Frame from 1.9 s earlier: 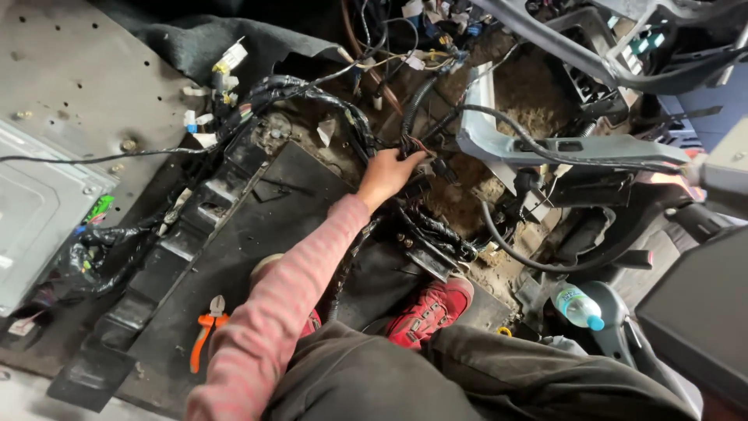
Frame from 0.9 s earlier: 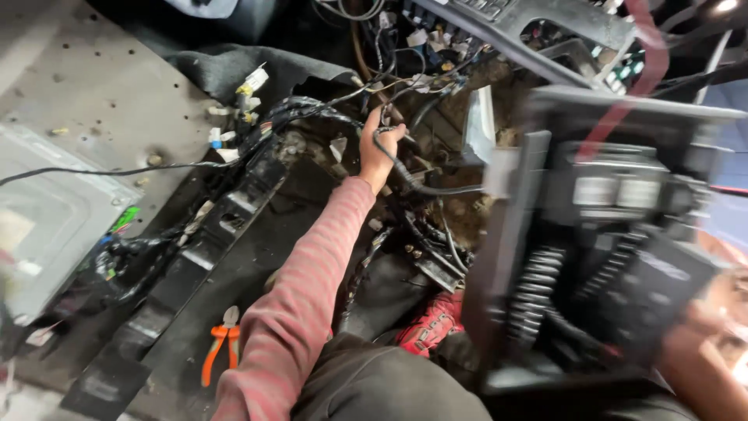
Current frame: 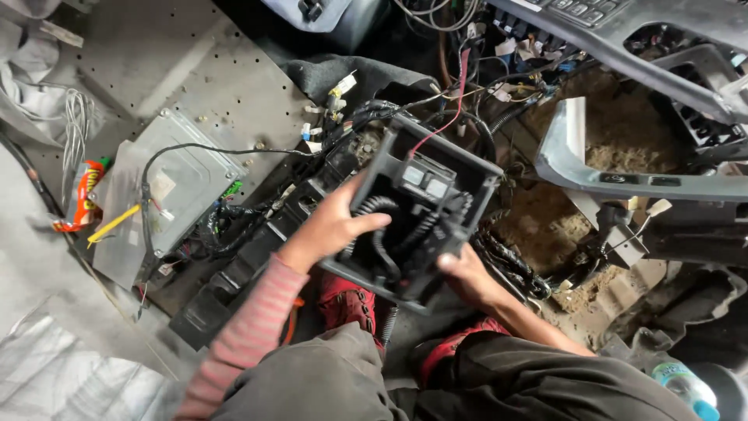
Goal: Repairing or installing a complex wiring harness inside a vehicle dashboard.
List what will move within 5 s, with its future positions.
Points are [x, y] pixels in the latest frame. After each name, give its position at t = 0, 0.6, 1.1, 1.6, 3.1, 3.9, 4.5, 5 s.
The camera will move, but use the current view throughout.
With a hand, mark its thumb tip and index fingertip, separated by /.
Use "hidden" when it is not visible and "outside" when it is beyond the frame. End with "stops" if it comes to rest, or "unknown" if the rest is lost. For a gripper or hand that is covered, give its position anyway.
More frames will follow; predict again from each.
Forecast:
dark console box with CB radio: [415, 213] [308, 120] [302, 120] [301, 119] [319, 127] stops
black wiring harness with connectors: [497, 240] [497, 240] [497, 240] [491, 211] [484, 216] [489, 227] [483, 228] [492, 227]
black radio cable with plug: [434, 174] [383, 186] stops
left hand: [384, 219]/[379, 164] [276, 118]/[299, 71] [276, 117]/[283, 99] [268, 128]/[266, 96] [445, 204]/[462, 160] [443, 211]/[461, 168] [447, 213]/[461, 173] [446, 212]/[462, 178]
right hand: [450, 254]/[436, 225] [456, 263]/[437, 223] [481, 275]/[466, 242] [485, 273]/[483, 250] [492, 261]/[516, 243] [480, 253]/[514, 224] [475, 251]/[502, 235] [485, 255]/[506, 235]

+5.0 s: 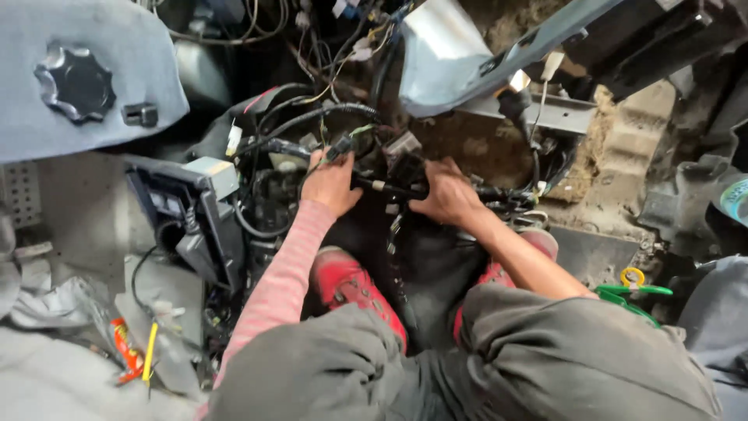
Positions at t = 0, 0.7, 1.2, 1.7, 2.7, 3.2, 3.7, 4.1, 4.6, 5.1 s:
black radio cable with plug: [259, 234] [259, 234] [259, 234] [259, 234] [259, 234] [259, 234] [259, 234] [263, 245] [263, 251] [249, 240]
left hand: [357, 193]/[347, 156] [352, 131]/[366, 110] [380, 134]/[371, 125] [396, 152]/[396, 136] [376, 139]/[382, 122] [367, 125]/[373, 114] [365, 136]/[372, 122] [363, 166]/[349, 150] [365, 166]/[351, 157] [344, 143]/[330, 130]
right hand: [412, 205]/[423, 173] [407, 204]/[419, 164] [428, 160]/[421, 156] [417, 167]/[414, 160] [413, 204]/[426, 161] [394, 187]/[416, 133] [397, 189]/[414, 142] [401, 194]/[421, 143] [399, 193]/[419, 144] [409, 175]/[413, 155]

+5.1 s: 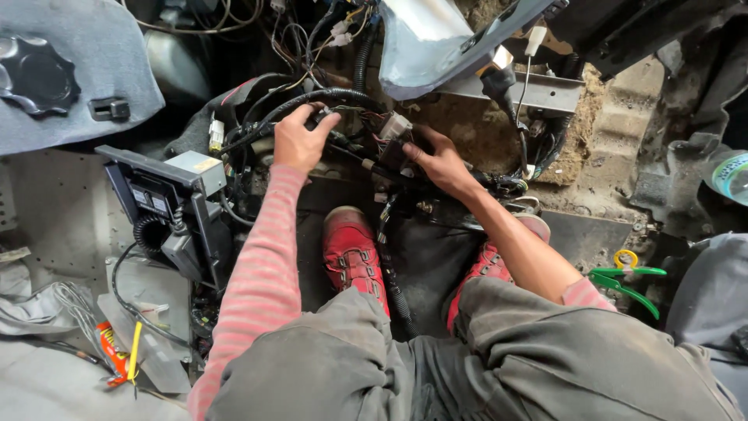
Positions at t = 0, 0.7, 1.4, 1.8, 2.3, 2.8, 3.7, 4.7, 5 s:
black radio cable with plug: [240, 219] [245, 223] [245, 228] [247, 230] [250, 230] [248, 227] [247, 224] [258, 207] [261, 205]
left hand: [335, 115]/[320, 102] [332, 146]/[324, 121] [323, 138]/[322, 153] [344, 141]/[342, 157] [343, 149]/[330, 134] [335, 149]/[338, 147] [352, 144]/[348, 136] [351, 146]/[351, 160] [351, 146]/[352, 157]
right hand: [404, 147]/[408, 127] [404, 146]/[409, 127] [416, 132]/[407, 134] [406, 135]/[402, 132] [411, 128]/[405, 132] [408, 130]/[406, 131] [377, 138]/[375, 122] [358, 127]/[342, 137] [360, 126]/[346, 136]

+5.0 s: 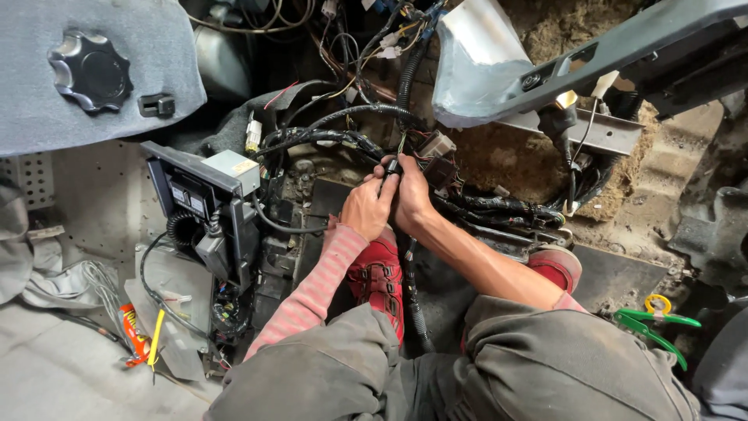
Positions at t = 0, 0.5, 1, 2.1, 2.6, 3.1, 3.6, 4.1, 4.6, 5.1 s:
black wiring harness with connectors: [435, 175] [435, 175] [435, 175] [440, 176] [433, 177] [414, 176] [409, 173] [408, 171] [417, 166] [418, 174]
black radio cable with plug: [294, 230] [291, 237] [336, 148] [330, 150] [318, 150] [314, 151] [308, 160] [301, 173] stops
left hand: [392, 177]/[389, 185] [368, 201]/[360, 200] [328, 164]/[318, 161] [293, 158]/[289, 151] [285, 159]/[284, 153] [302, 170]/[301, 168] [345, 131]/[328, 96] [362, 167]/[353, 129] [344, 149]/[347, 125] [352, 142]/[346, 115]
right hand: [401, 154]/[385, 163] [406, 151]/[387, 156] [423, 138]/[400, 133] [402, 148]/[395, 141] [405, 147]/[397, 146] [416, 164]/[422, 133] [396, 200]/[387, 160] [412, 167]/[420, 122] [418, 168]/[419, 119] [435, 156]/[438, 133]

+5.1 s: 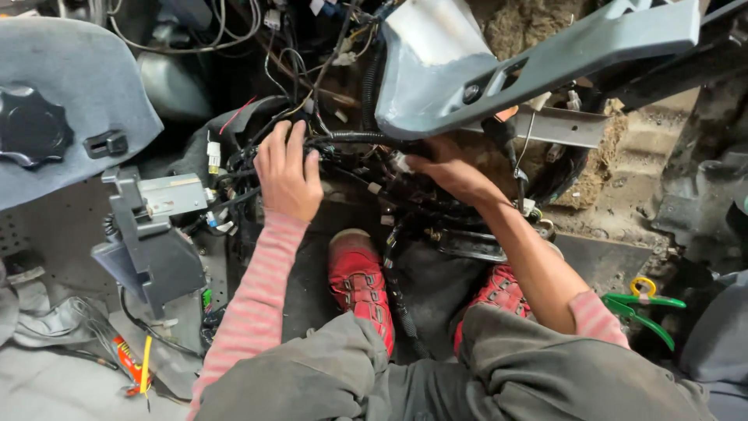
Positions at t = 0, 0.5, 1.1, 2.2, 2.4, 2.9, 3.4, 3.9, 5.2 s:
black wiring harness with connectors: [392, 178] [411, 179] [403, 177] [404, 186] stops
left hand: [318, 155]/[308, 128] [398, 165]/[401, 145] [393, 153]/[389, 134] [390, 193]/[389, 161] [385, 188]/[387, 161] [373, 177]/[383, 157] [371, 190]/[381, 174] [370, 191]/[376, 186] [368, 191]/[374, 187]
right hand: [408, 157]/[409, 132] [432, 173]/[421, 150] [413, 193]/[426, 157] [421, 209]/[424, 183] [420, 206]/[426, 182] [421, 205]/[425, 183] [422, 205]/[424, 184] [421, 202]/[424, 184] [462, 179]/[466, 164]

